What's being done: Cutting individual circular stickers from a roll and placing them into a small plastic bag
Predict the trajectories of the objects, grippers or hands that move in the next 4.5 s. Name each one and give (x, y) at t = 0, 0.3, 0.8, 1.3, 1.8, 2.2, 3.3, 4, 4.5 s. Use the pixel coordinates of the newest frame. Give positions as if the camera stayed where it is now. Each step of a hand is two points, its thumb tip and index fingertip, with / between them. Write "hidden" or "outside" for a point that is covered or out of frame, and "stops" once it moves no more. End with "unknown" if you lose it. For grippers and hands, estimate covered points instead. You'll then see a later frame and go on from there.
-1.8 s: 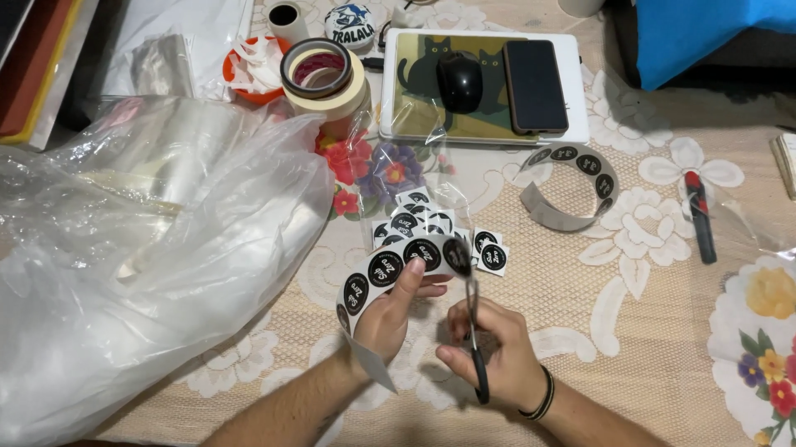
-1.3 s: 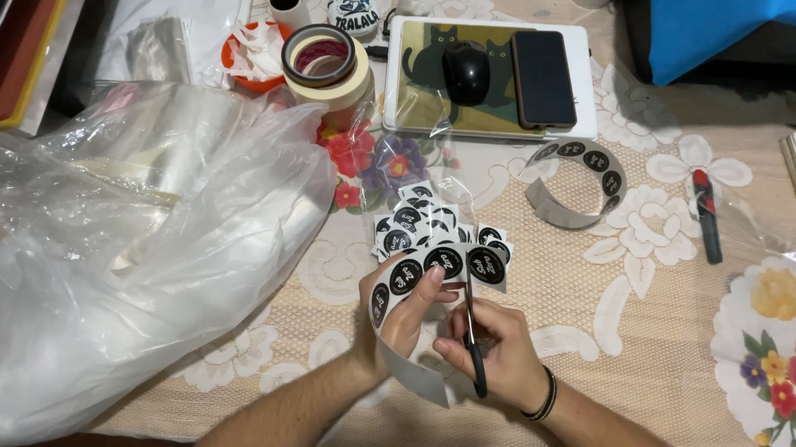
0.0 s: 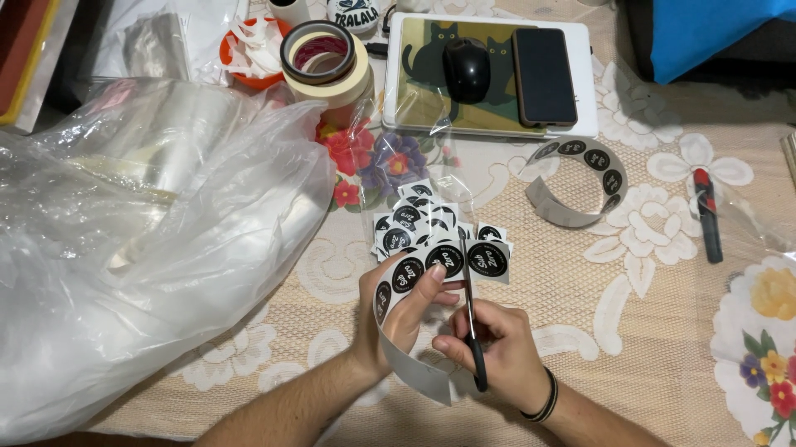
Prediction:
black-handled scissors: (471, 317) (470, 312) (485, 303) (485, 323) (471, 323) (473, 319) (481, 311) (470, 337) (472, 329)
strip of round black stickers: (398, 282) (398, 280) (417, 255) (399, 255) (415, 276) (418, 277) (414, 277) (423, 267) (432, 278)
left hand: (440, 269)/(438, 287) (441, 268)/(435, 287) (425, 261)/(405, 235) (410, 257)/(415, 243) (444, 274)/(416, 249) (448, 273)/(438, 291) (447, 269)/(443, 290) (439, 265)/(432, 287) (449, 278)/(442, 301)
right hand: (433, 341)/(466, 346) (432, 342)/(465, 345) (447, 324)/(475, 333) (447, 346)/(454, 326) (432, 339)/(457, 338) (434, 336)/(463, 339) (438, 331)/(469, 340) (434, 371)/(447, 340) (435, 352)/(439, 316)

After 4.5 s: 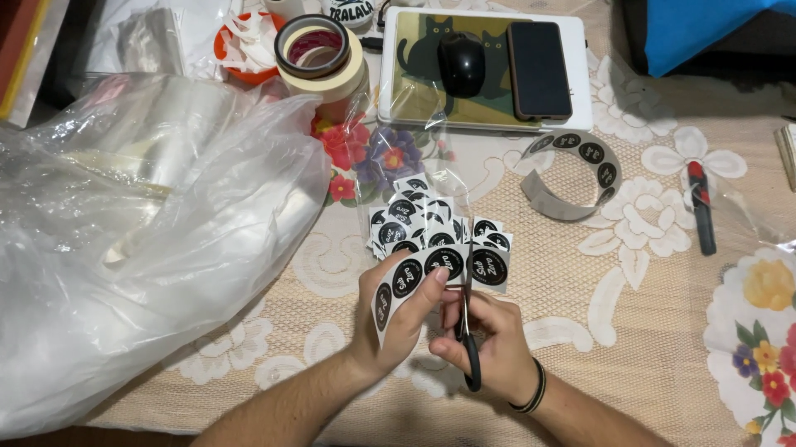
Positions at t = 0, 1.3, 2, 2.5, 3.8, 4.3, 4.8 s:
black-handled scissors: (466, 320) (468, 307) (467, 319) (467, 316) (477, 297) (468, 321) (465, 316)
strip of round black stickers: (425, 269) (429, 264) (423, 243) (445, 260) (457, 247) (446, 244) (461, 259)
left hand: (442, 270)/(435, 293) (447, 269)/(435, 284) (424, 256)/(377, 251) (447, 270)/(442, 291) (426, 262)/(422, 256) (420, 248)/(405, 271) (438, 266)/(427, 279)
right hand: (429, 343)/(434, 308) (428, 334)/(459, 335) (431, 346)/(450, 327) (429, 335)/(441, 319) (435, 318)/(464, 323) (432, 350)/(453, 329) (428, 337)/(456, 333)

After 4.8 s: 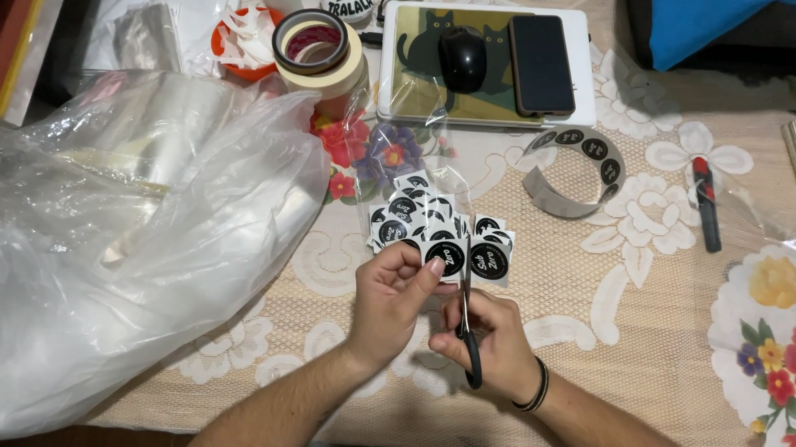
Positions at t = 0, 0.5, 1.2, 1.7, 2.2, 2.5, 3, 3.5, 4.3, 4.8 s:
black-handled scissors: (466, 317) (466, 315) (466, 309) (546, 262) (641, 303) stops
strip of round black stickers: (463, 258) (463, 259) (444, 257) (422, 238) (415, 231) (414, 228) (414, 228) hidden hidden hidden
bunch of cut stickers: (491, 232) (491, 232) (491, 232) (491, 232) (491, 232) (491, 255) (493, 267) (456, 252) (504, 231) (501, 228)
left hand: (439, 266)/(429, 279) (441, 267)/(430, 280) (441, 264)/(428, 277) (413, 242)/(413, 233) (411, 232)/(408, 220) (409, 231)/(406, 219) (410, 233)/(407, 218) (430, 239)/(439, 223) (395, 99)/(397, 74) (392, 92)/(386, 88)
right hand: (429, 338)/(457, 333) (430, 340)/(458, 335) (425, 337)/(459, 338) (506, 296)/(528, 250) (495, 272)/(506, 224) (472, 273)/(484, 229) (493, 272)/(488, 244) (457, 231)/(459, 219) (479, 219)/(478, 210) (480, 217)/(481, 206)

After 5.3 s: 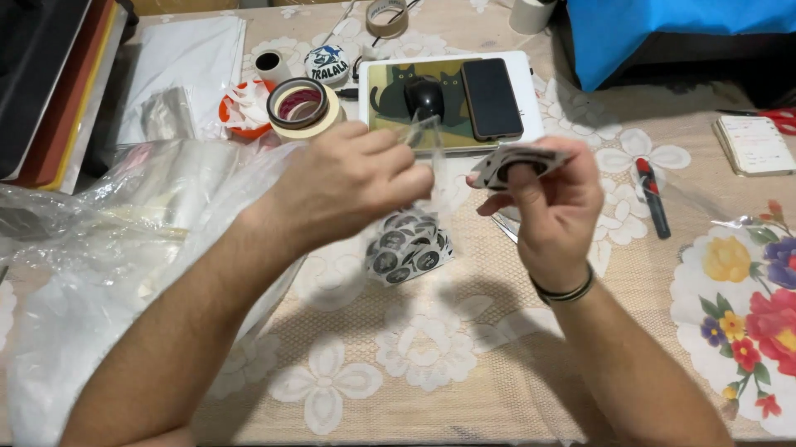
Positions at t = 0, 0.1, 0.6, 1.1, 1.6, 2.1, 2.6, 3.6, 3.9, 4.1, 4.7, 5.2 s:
black-handled scissors: (507, 228) (507, 228) (507, 228) (507, 228) (507, 228) (507, 228) (507, 228) (535, 260) (537, 261) (539, 265) (493, 315) (470, 301)
strip of round black stickers: (538, 161) (538, 161) (538, 161) (538, 161) (538, 161) (536, 156) (541, 99) (390, 305) (385, 302) (380, 305) (388, 289) (384, 287)
small clear bag of stickers: (408, 233) (420, 250) (423, 253) (426, 273) (421, 228) (408, 211) stops
bunch of cut stickers: (516, 165) (514, 144) (437, 206) hidden hidden hidden hidden hidden hidden hidden hidden hidden
left hand: (425, 182)/(407, 178) (425, 200)/(425, 214) (432, 268)/(388, 262) (405, 242)/(379, 243) (410, 145)/(386, 148) (447, 225)/(436, 169) (448, 254)/(468, 260) (455, 279)/(457, 292) (448, 271)/(455, 274) (449, 274)/(447, 279) (454, 256)/(448, 276) (447, 254)/(430, 281)
right hand: (520, 161)/(526, 154) (516, 153)/(524, 131) (439, 209)/(435, 204) (447, 241)/(465, 213) (512, 197)/(524, 170) (542, 196)/(542, 188) (573, 171)/(578, 155) (543, 288)/(541, 263) (557, 295)/(544, 253) (562, 305)/(550, 257) (459, 346)/(474, 293) (437, 333)/(458, 311)

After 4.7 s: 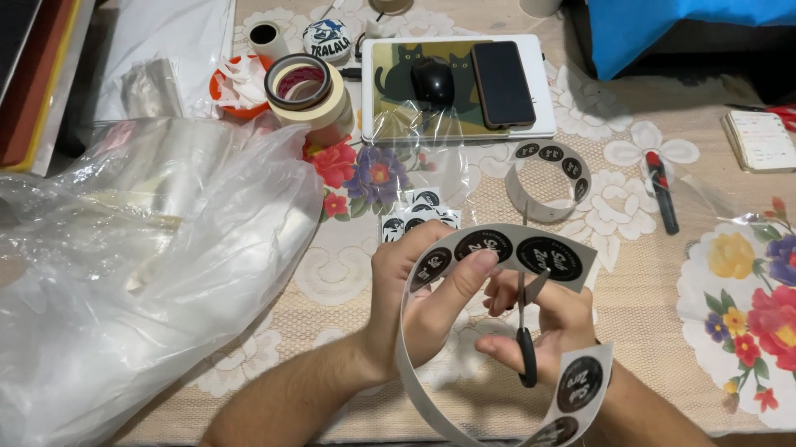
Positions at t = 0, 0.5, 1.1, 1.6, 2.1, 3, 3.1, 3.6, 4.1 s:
black-handled scissors: (522, 317) (505, 304) (502, 303) (502, 296) (491, 274) (469, 303) (467, 300) (477, 310) (474, 309)
strip of round black stickers: (412, 288) (403, 283) (402, 283) (403, 281) (409, 264) (370, 289) (370, 286) (405, 303) (400, 302)
left hand: (491, 255)/(481, 276) (481, 252)/(460, 281) (481, 250)/(462, 280) (482, 247)/(467, 279) (437, 252)/(432, 247) (417, 247)/(452, 263) (431, 247)/(447, 305) (450, 272)/(439, 291) (449, 272)/(437, 291)
right hand: (479, 345)/(493, 290) (459, 333)/(477, 308) (454, 323)/(477, 308) (451, 316)/(490, 316) (455, 302)/(481, 308) (436, 325)/(459, 316) (436, 322)/(457, 315) (441, 326)/(448, 303) (439, 327)/(448, 305)

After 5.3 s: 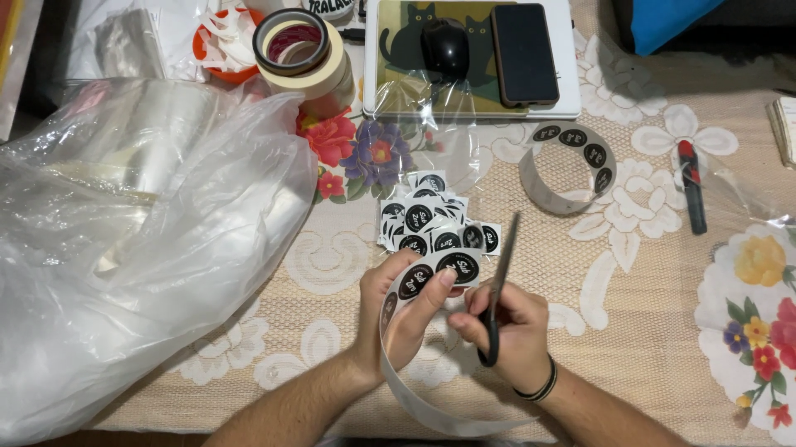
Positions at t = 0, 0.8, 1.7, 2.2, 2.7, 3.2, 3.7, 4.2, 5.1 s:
black-handled scissors: (495, 300) (465, 324) (468, 319) (468, 313) (476, 303) (465, 327) (464, 326) (463, 324) (462, 317)
strip of round black stickers: (391, 305) (381, 313) (386, 316) (386, 314) (387, 292) (375, 292) (394, 295) stops
left hand: (450, 273)/(428, 296) (440, 280)/(433, 294) (444, 284)/(439, 301) (443, 283)/(441, 296) (424, 274)/(421, 287) (420, 266)/(424, 274) (446, 277)/(442, 314) (444, 277)/(439, 320) (446, 275)/(436, 320)
right hand: (450, 319)/(476, 320) (427, 359)/(437, 314) (427, 356)/(453, 335) (423, 348)/(461, 340) (432, 334)/(465, 325) (431, 360)/(448, 332) (425, 356)/(446, 338) (425, 358)/(447, 339) (419, 349)/(457, 339)

